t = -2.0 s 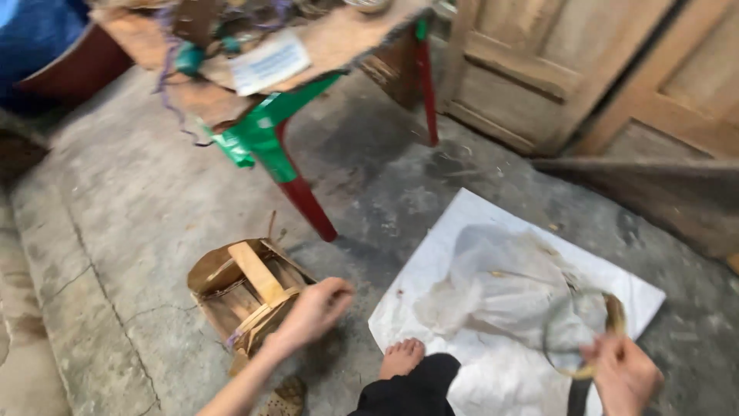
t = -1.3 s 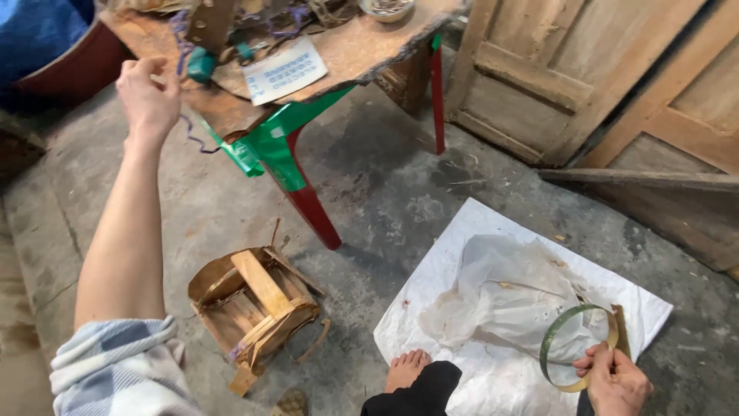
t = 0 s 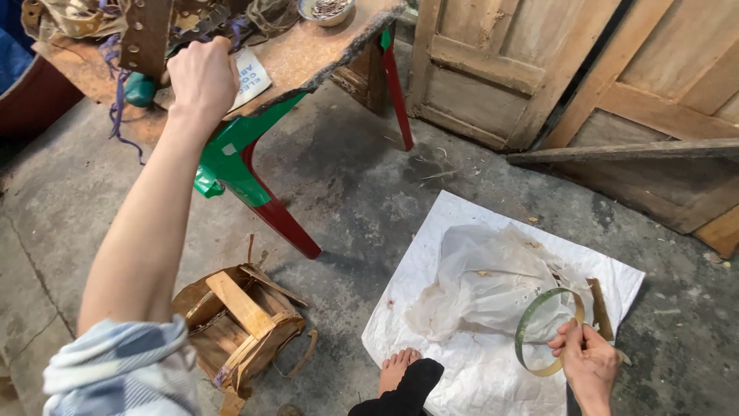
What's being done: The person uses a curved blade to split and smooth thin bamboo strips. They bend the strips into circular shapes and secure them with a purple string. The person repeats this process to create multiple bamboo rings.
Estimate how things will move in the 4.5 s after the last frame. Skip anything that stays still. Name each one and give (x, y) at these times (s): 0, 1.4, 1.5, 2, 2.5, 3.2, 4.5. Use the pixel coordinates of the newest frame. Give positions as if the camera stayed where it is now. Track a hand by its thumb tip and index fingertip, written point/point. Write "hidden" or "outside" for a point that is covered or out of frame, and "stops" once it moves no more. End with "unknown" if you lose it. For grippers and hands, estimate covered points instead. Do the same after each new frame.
bamboo strip ring: (550, 332) (547, 342) (546, 342) (549, 343) (562, 345) (558, 340) (595, 349)
long purple string: (118, 102) (118, 102) (118, 102) (118, 102) outside (79, 191) (263, 186)
short purple string scrap: (237, 27) (209, 21) (229, 66) stops
left hand: (223, 61)/(217, 62) (185, 15)/(194, 22) (189, 35)/(190, 31) (108, 159)/(83, 148) outside (118, 167)/(123, 165) (367, 275)/(377, 258)
right hand: (572, 324)/(558, 339) (568, 334)/(555, 348) (567, 333)/(555, 346) (570, 334)/(559, 351) (581, 335)/(568, 353) (580, 330)/(565, 347) (558, 321)/(541, 333)

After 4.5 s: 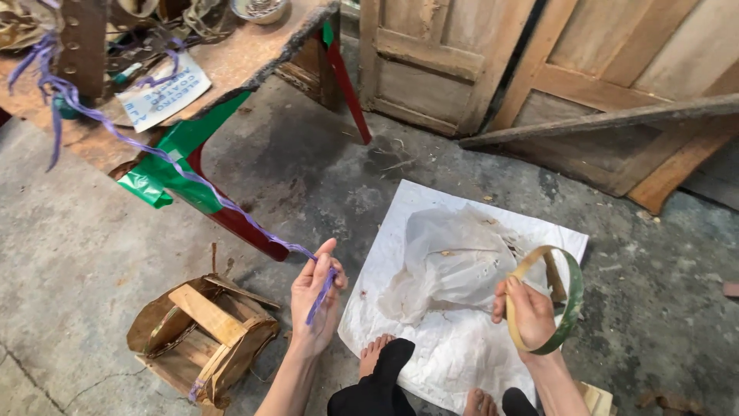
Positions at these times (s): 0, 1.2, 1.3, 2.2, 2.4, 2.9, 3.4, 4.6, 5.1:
bamboo strip ring: (544, 299) (445, 279) (444, 289) (491, 305) (519, 305) (489, 276) (473, 254) (457, 238) (461, 224)
long purple string: (191, 176) (197, 184) (194, 174) (161, 195) (171, 186) (207, 154) (223, 152) (188, 192) (128, 149)
left hand: (324, 260)/(333, 242) (343, 272)/(358, 276) (301, 252)/(327, 254) (37, 93)/(2, 72) (28, 88)/(7, 80) (39, 74)/(19, 70) (44, 95)/(56, 103) outside unknown
right hand: (511, 280)/(497, 293) (385, 256)/(374, 281) (388, 260)/(377, 287) (417, 301)/(410, 328) (441, 292)/(442, 330) (434, 250)/(423, 268) (423, 233)/(415, 250) (415, 216)/(404, 229) (421, 202)/(409, 213)

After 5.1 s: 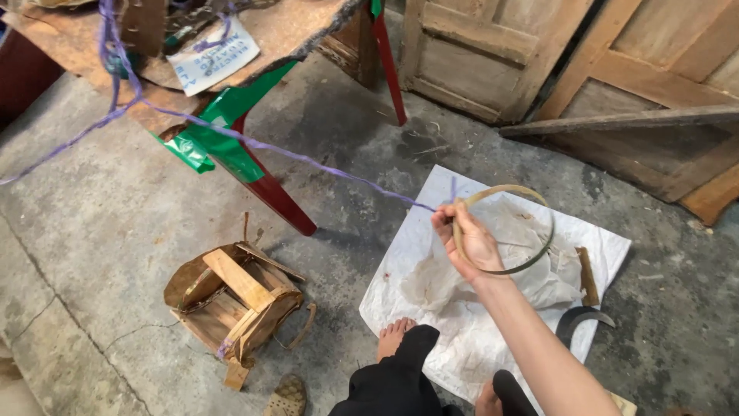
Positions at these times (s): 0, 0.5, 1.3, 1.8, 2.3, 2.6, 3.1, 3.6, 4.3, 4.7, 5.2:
bamboo strip ring: (503, 230) (523, 243) (480, 270) (480, 269) (488, 271) (494, 275) (508, 281) (507, 281) (510, 284) stops
long purple string: (196, 121) (217, 116) (215, 122) (52, 84) (103, 100) (39, 70) (118, 80) (88, 91) (122, 117) stops
right hand: (464, 204)/(451, 213) (472, 211)/(460, 225) (429, 246)/(420, 263) (430, 244)/(420, 263) (437, 246)/(427, 263) (443, 248)/(431, 263) (458, 253)/(446, 262) (458, 252)/(447, 262) (460, 256)/(446, 262) (463, 255)/(450, 263) (467, 255)/(452, 263)

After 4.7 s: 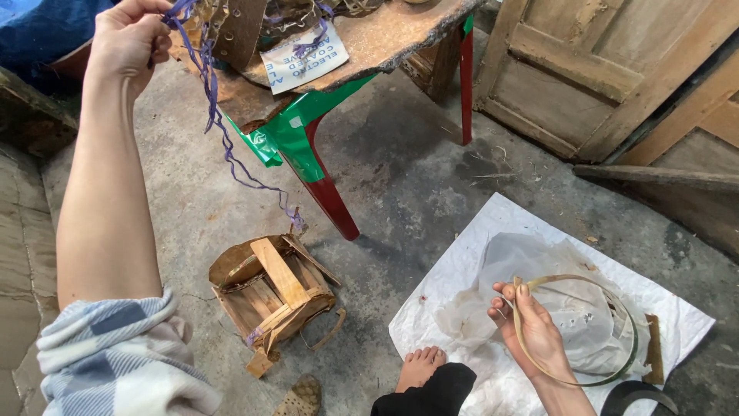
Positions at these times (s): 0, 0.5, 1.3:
long purple string: (214, 106) (214, 102) (195, 96)
left hand: (166, 20)/(169, 9) (166, 21)/(173, 23) (143, 7)/(151, 10)

